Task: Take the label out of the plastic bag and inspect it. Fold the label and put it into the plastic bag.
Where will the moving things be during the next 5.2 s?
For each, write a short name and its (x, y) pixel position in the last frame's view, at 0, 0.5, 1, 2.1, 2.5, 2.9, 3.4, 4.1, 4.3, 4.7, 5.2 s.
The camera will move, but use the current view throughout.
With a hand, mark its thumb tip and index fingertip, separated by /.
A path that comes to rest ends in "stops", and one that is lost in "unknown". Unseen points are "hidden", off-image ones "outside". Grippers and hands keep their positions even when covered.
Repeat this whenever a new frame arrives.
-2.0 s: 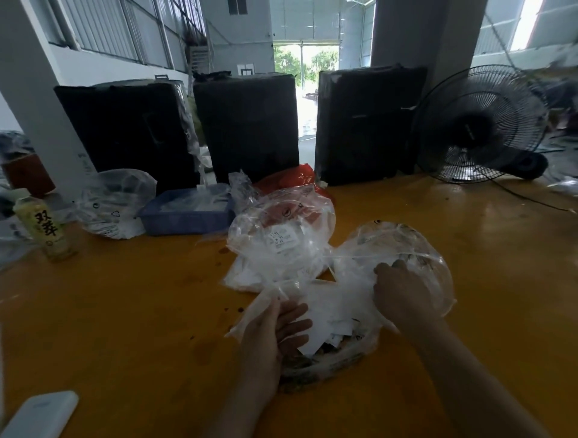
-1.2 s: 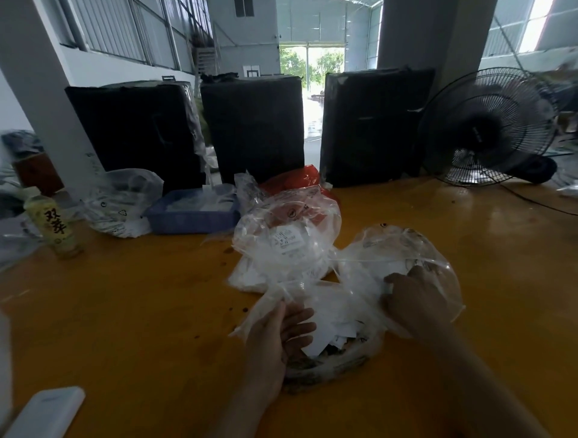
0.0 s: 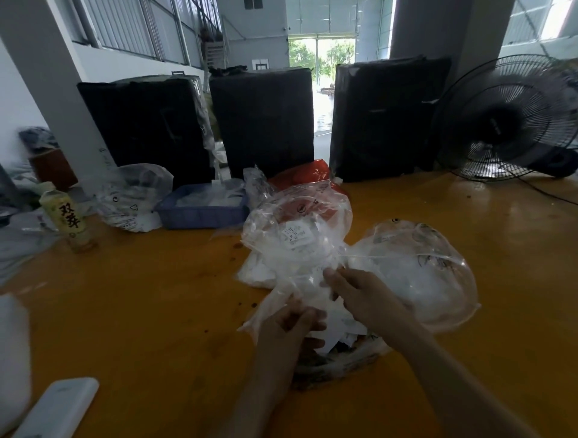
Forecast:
small clear plastic bag: (316, 287) (312, 296) (303, 298) (310, 292) (313, 292) (313, 293) (314, 293) (317, 299) (312, 304) (310, 309) (305, 226)
white printed label: hidden hidden hidden (343, 280) (336, 289) (336, 292) (335, 294) (326, 296) (317, 308) (310, 311) (305, 223)
left hand: (315, 303)/(322, 311) (309, 298)/(315, 305) (304, 304)/(303, 299) (303, 304)/(305, 298) (301, 303)/(306, 300) (302, 304)/(307, 298) (308, 305)/(315, 300) (313, 305)/(315, 300) (312, 306)/(314, 300) (310, 303)/(310, 293) (294, 295)/(307, 292)
right hand: (326, 267)/(322, 293) (321, 297)/(328, 314) (330, 327)/(317, 313) (344, 284)/(345, 292) (339, 286)/(335, 285) (335, 291)/(331, 286) (337, 292)/(333, 286) (332, 292)/(336, 278) (327, 302)/(324, 300) (316, 304)/(315, 300) (316, 219)/(319, 220)

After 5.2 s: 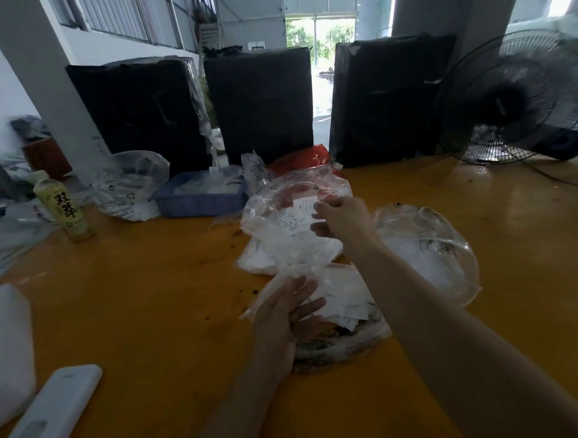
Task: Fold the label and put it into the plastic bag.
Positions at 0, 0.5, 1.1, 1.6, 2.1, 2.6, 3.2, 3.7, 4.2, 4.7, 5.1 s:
white printed label: (305, 209) (296, 217) stops
small clear plastic bag: hidden hidden (404, 270) (317, 295) (301, 291) (300, 285) (302, 282) (305, 283) (308, 289) (311, 288) (312, 289)
white printed label: hidden hidden hidden hidden hidden hidden (340, 270) (341, 273) (336, 291) (336, 287) (340, 284)
left hand: (294, 281)/(307, 278) (290, 281)/(312, 285) (290, 281)/(311, 287) (322, 291)/(322, 288) (303, 296)/(303, 289) (304, 290)/(307, 286) (303, 288)/(306, 289) (307, 295)/(305, 287) (301, 291)/(302, 290) (309, 293)/(306, 286) (317, 295)/(315, 289)
right hand: (316, 204)/(319, 206) (401, 268)/(403, 280) (406, 254)/(411, 272) (323, 286)/(334, 304) (417, 248)/(422, 269) (331, 306)/(334, 304) (344, 269)/(347, 278) (348, 269)/(345, 280) (343, 288)/(341, 294) (343, 283)/(340, 289) (347, 282)/(345, 288)

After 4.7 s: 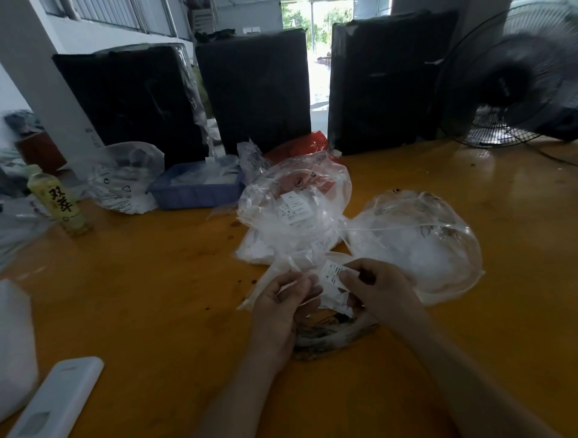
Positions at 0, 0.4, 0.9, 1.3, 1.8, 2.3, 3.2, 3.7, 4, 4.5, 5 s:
small clear plastic bag: (310, 276) (311, 277) (313, 279) (314, 285) (315, 285) (297, 281) hidden hidden hidden hidden hidden
white printed label: (335, 275) (339, 272) (338, 275) (332, 285) (317, 288) (296, 285) (293, 207) stops
small clear plastic bag: hidden hidden hidden hidden hidden hidden hidden (398, 263) (382, 263) (309, 272) (311, 277)
left hand: (308, 281)/(305, 274) (315, 284)/(314, 277) (320, 285)/(317, 278) (317, 284)/(317, 279) (313, 281)/(311, 275) (302, 274)/(306, 268) (295, 275)/(309, 274) (294, 276)/(309, 275) (296, 272)/(312, 274) (308, 278)/(311, 270) (314, 277)/(318, 271)
right hand: (342, 271)/(339, 276) (346, 270)/(344, 275) (344, 270)/(342, 270) (339, 279)/(334, 277) (326, 281)/(325, 283) (307, 269)/(303, 257) (393, 256)/(398, 268) (406, 249)/(407, 253) (383, 246)/(380, 251) (319, 282)/(322, 248) (322, 272)/(324, 286)

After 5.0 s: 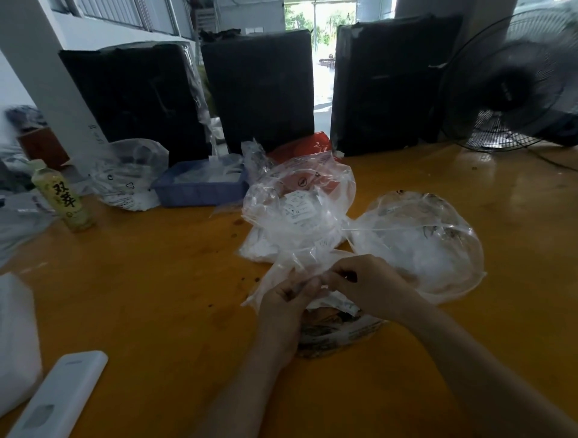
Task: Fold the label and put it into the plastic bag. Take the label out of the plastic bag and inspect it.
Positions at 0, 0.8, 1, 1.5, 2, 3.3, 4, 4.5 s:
white printed label: hidden hidden (345, 261) (353, 270) (342, 270) (316, 289) (298, 205) (298, 205)
left hand: (318, 275)/(322, 270) (305, 276)/(310, 273) (306, 277)/(311, 272) (309, 279)/(315, 271) (309, 278)/(313, 272) (316, 277)/(321, 272) (296, 268)/(313, 270) (295, 271)/(314, 276)
right hand: (326, 271)/(327, 284) (344, 262)/(345, 271) (351, 261)/(350, 265) (350, 269)/(360, 277) (344, 267)/(342, 275) (319, 278)/(322, 264) (331, 222)/(324, 229) (407, 265)/(412, 267)

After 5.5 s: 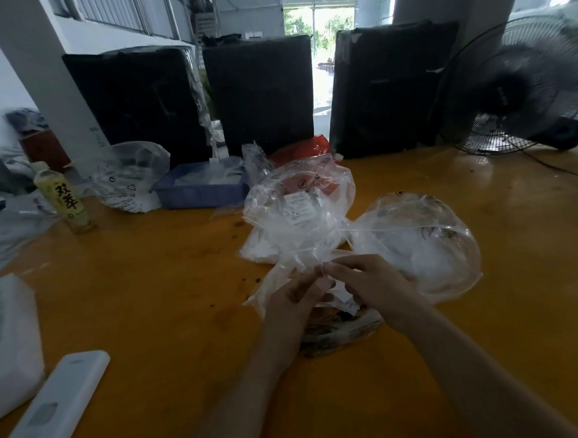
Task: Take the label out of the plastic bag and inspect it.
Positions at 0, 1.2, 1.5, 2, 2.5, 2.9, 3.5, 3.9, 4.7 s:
white printed label: hidden hidden hidden (358, 259) (351, 254) (347, 261) (341, 279) stops
left hand: (326, 272)/(328, 265) (307, 280)/(309, 272) (313, 282)/(311, 273) (312, 287)/(308, 282) (314, 280)/(319, 274) (318, 282)/(321, 275) (324, 284)/(326, 279) stops
right hand: (326, 259)/(318, 270) (335, 286)/(334, 272) (341, 267)/(342, 277) (352, 266)/(355, 276) (356, 257)/(355, 264) (353, 259)/(347, 255) (348, 272)/(332, 262) (350, 271)/(337, 266) (348, 272)/(345, 270)

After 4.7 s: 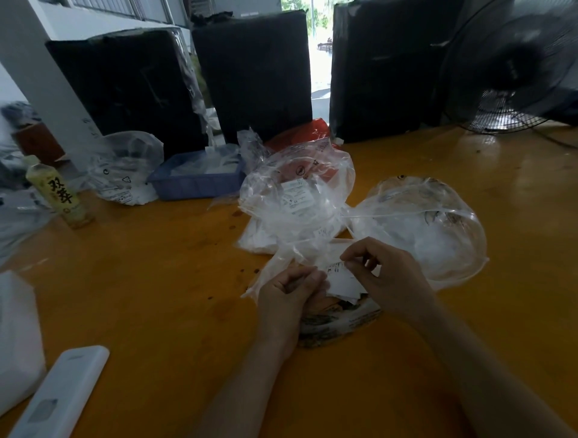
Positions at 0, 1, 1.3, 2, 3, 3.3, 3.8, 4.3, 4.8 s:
small clear plastic bag: (316, 265) (317, 268) (317, 270) (317, 275) (281, 180) hidden hidden hidden hidden
white printed label: (337, 270) (338, 274) (339, 278) (317, 283) (286, 190) stops
left hand: (324, 274)/(321, 268) (325, 271)/(322, 265) (325, 273)/(322, 267) (321, 268)/(317, 262) (292, 257)/(313, 260) (293, 260)/(314, 265) (293, 261)/(314, 268) (293, 261)/(315, 269) (309, 254)/(322, 259)
right hand: (348, 261)/(344, 259) (343, 266)/(339, 261) (342, 271)/(341, 266) (323, 272)/(321, 275) (312, 205)/(310, 194) (384, 232)/(387, 250) (405, 251)/(408, 246) (403, 247)/(402, 251) (375, 241)/(366, 252)

